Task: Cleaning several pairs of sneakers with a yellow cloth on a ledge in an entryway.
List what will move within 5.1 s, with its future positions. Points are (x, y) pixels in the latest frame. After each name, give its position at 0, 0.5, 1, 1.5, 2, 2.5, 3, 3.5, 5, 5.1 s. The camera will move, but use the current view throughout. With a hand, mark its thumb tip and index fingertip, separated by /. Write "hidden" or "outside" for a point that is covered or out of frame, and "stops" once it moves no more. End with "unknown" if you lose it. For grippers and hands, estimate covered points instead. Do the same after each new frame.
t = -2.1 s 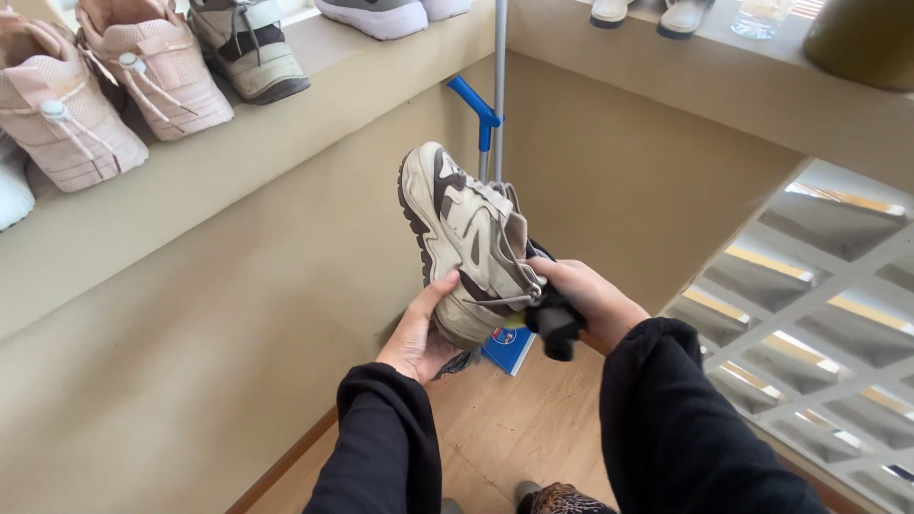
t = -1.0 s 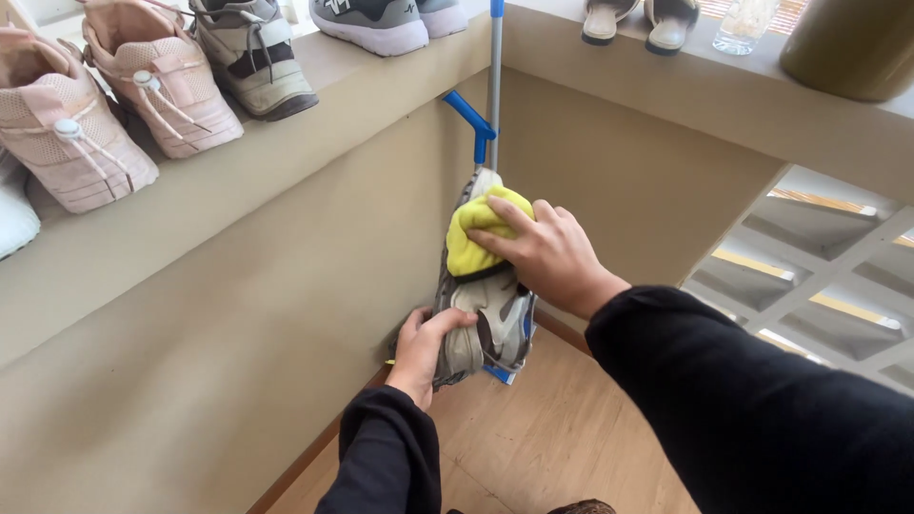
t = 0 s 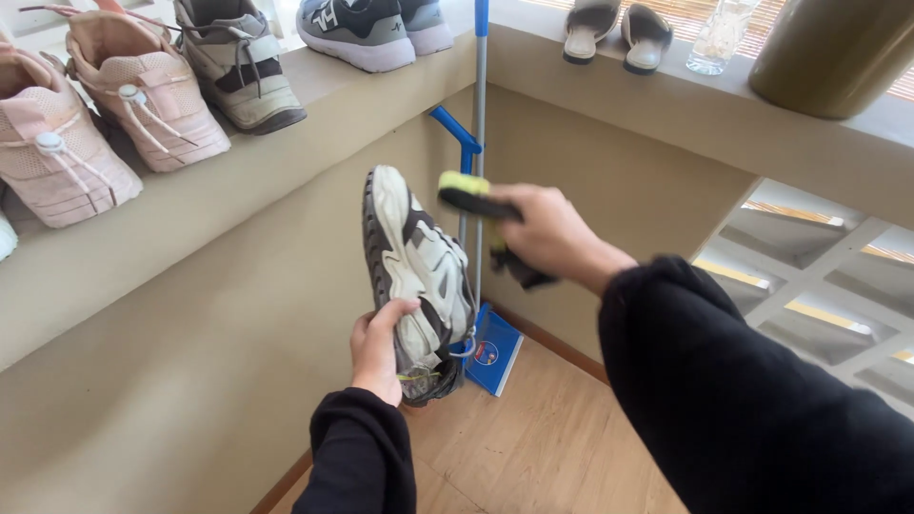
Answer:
beige and dark brown sneaker: (417, 268) (403, 253) (403, 262) (398, 248) (395, 268) (392, 256) (413, 284) (421, 288) (385, 270) (374, 267)
yellow and black cloth: (481, 203) (417, 264) (448, 316) (434, 232) (458, 332) (444, 281) (448, 245) (425, 222) (490, 299) (502, 312)
left hand: (405, 302)/(395, 307) (408, 306)/(399, 312) (393, 299)/(408, 297) (403, 285)/(424, 280) (379, 289)/(401, 282) (383, 287)/(413, 286) (388, 309)/(402, 314) (378, 324)/(392, 328) (326, 325)/(380, 299) (317, 324)/(368, 297)
right hand: (505, 221)/(477, 194) (430, 300)/(401, 259) (484, 337)/(445, 307) (441, 284)/(408, 234) (489, 373)/(442, 334) (478, 326)/(428, 286) (489, 275)/(450, 227) (468, 250)/(438, 207) (502, 299)/(464, 276) (530, 310)/(481, 303)

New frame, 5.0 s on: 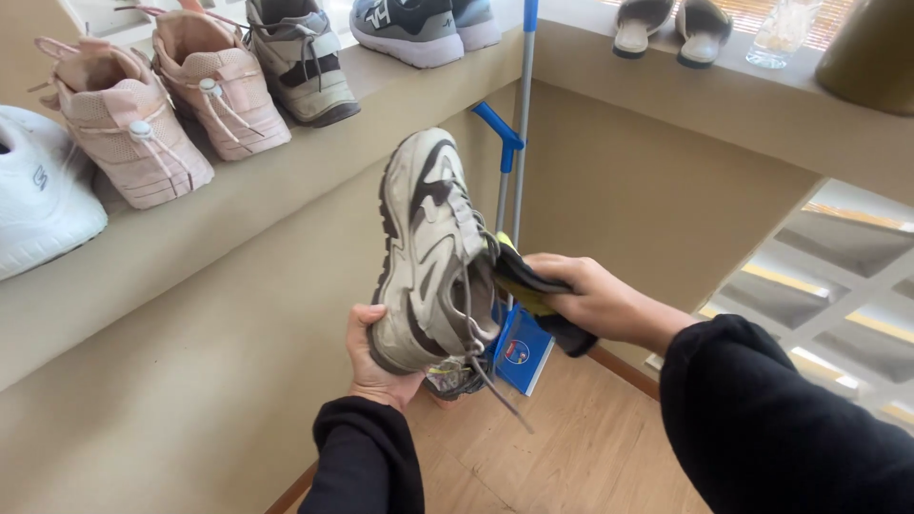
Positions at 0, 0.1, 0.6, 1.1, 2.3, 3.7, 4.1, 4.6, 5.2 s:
beige and dark brown sneaker: (436, 254) (425, 250) (447, 272) (410, 271) (484, 307) (510, 270) (512, 272) (489, 251) (489, 257)
yellow and black cloth: (536, 290) (546, 305) (480, 198) (530, 286) (548, 297) (559, 271) (561, 284) (537, 295) (497, 300)
left hand: (377, 301)/(427, 282) (369, 300)/(416, 280) (392, 314)/(439, 297) (360, 307)/(404, 292) (470, 287)/(495, 299) (504, 289)/(513, 288) (489, 287)/(494, 295) (439, 254)/(471, 247) (428, 263)/(476, 260)
right hand: (548, 291)/(511, 266) (575, 305)/(526, 294) (509, 216)/(483, 189) (528, 278)/(517, 272) (529, 295)/(533, 301) (528, 292)/(553, 301) (531, 311)/(554, 308) (520, 312)/(532, 295) (538, 342)/(487, 300)

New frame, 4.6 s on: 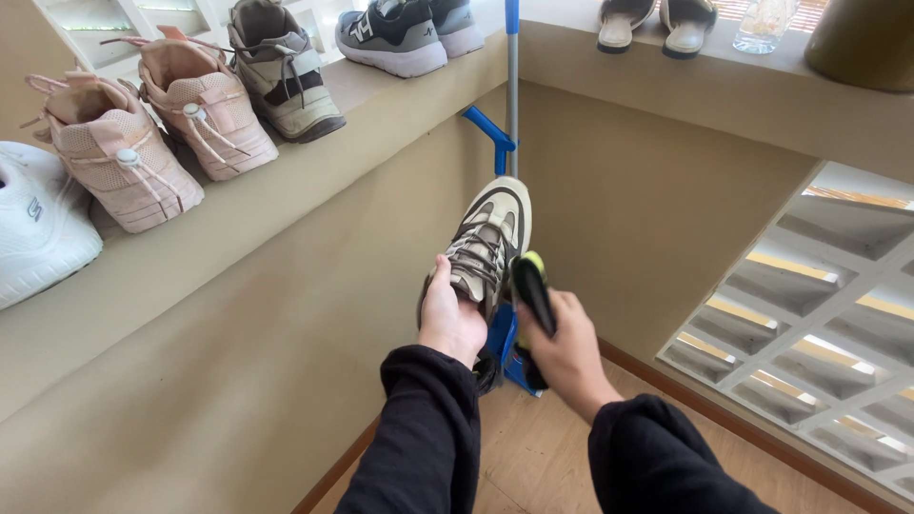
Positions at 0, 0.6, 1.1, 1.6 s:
beige and dark brown sneaker: (483, 254) (482, 261) (487, 285) (465, 267)
yellow and black cloth: (531, 296) (491, 304) (494, 271) (513, 239)
left hand: (432, 261)/(465, 252) (422, 271)/(470, 265) (440, 267)/(489, 261) (403, 257)/(457, 245)
right hand: (515, 314)/(527, 296) (535, 343)/(481, 304) (513, 308)/(496, 268) (539, 271)/(517, 229)

